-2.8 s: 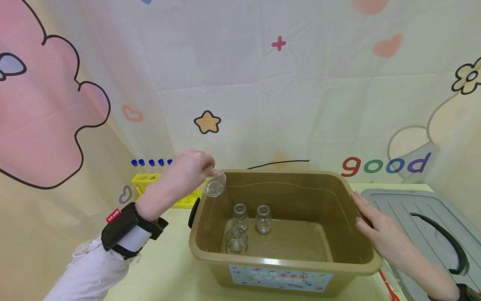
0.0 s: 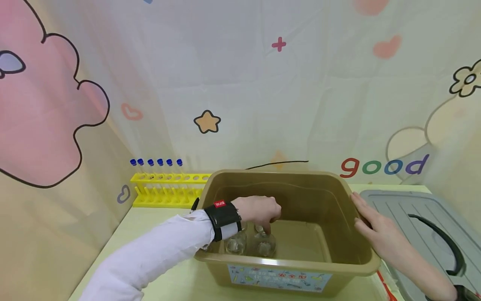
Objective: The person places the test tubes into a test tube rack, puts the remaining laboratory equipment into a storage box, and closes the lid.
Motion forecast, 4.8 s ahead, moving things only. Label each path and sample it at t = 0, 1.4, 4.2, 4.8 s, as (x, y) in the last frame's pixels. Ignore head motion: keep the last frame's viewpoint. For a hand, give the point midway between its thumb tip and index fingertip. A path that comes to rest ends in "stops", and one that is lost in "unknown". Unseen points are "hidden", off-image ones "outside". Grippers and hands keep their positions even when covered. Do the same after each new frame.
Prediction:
left hand: (270, 224) (217, 185) stops

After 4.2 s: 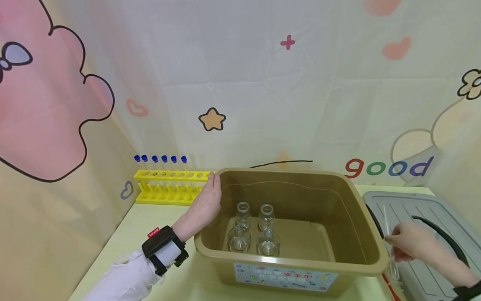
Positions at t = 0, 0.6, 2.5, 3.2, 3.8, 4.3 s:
clear plastic pipette: hidden (363, 182) (288, 241) stops

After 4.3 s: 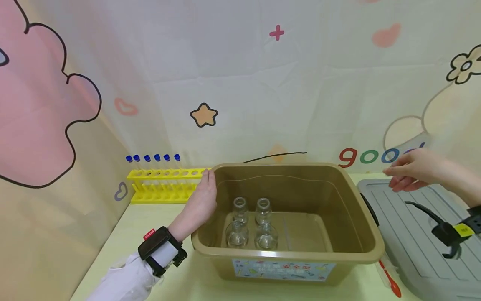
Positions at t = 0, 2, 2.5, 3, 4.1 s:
clear plastic pipette: hidden (382, 232) (376, 175) (313, 177) (301, 233)
right hand: (377, 174) (374, 215) (365, 174) (311, 174) (301, 225)

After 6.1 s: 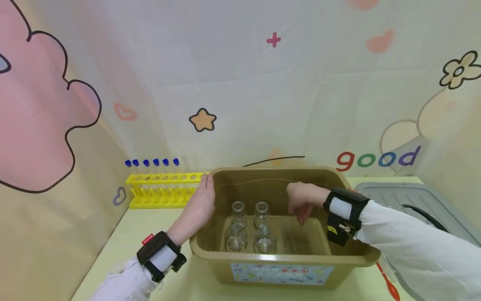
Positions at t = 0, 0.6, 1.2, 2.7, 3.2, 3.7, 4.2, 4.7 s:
red plastic spoon: (384, 275) (384, 275) (384, 275) (384, 275) (387, 242) (390, 221) (391, 206) (347, 191)
right hand: (293, 209) (311, 171) (366, 164) unknown

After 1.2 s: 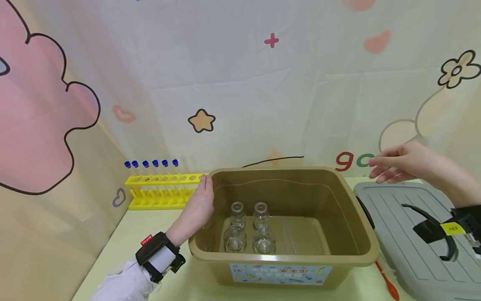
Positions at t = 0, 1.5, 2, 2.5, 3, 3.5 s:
red plastic spoon: (383, 275) (383, 275) (386, 243) (388, 221) (390, 205) (345, 191)

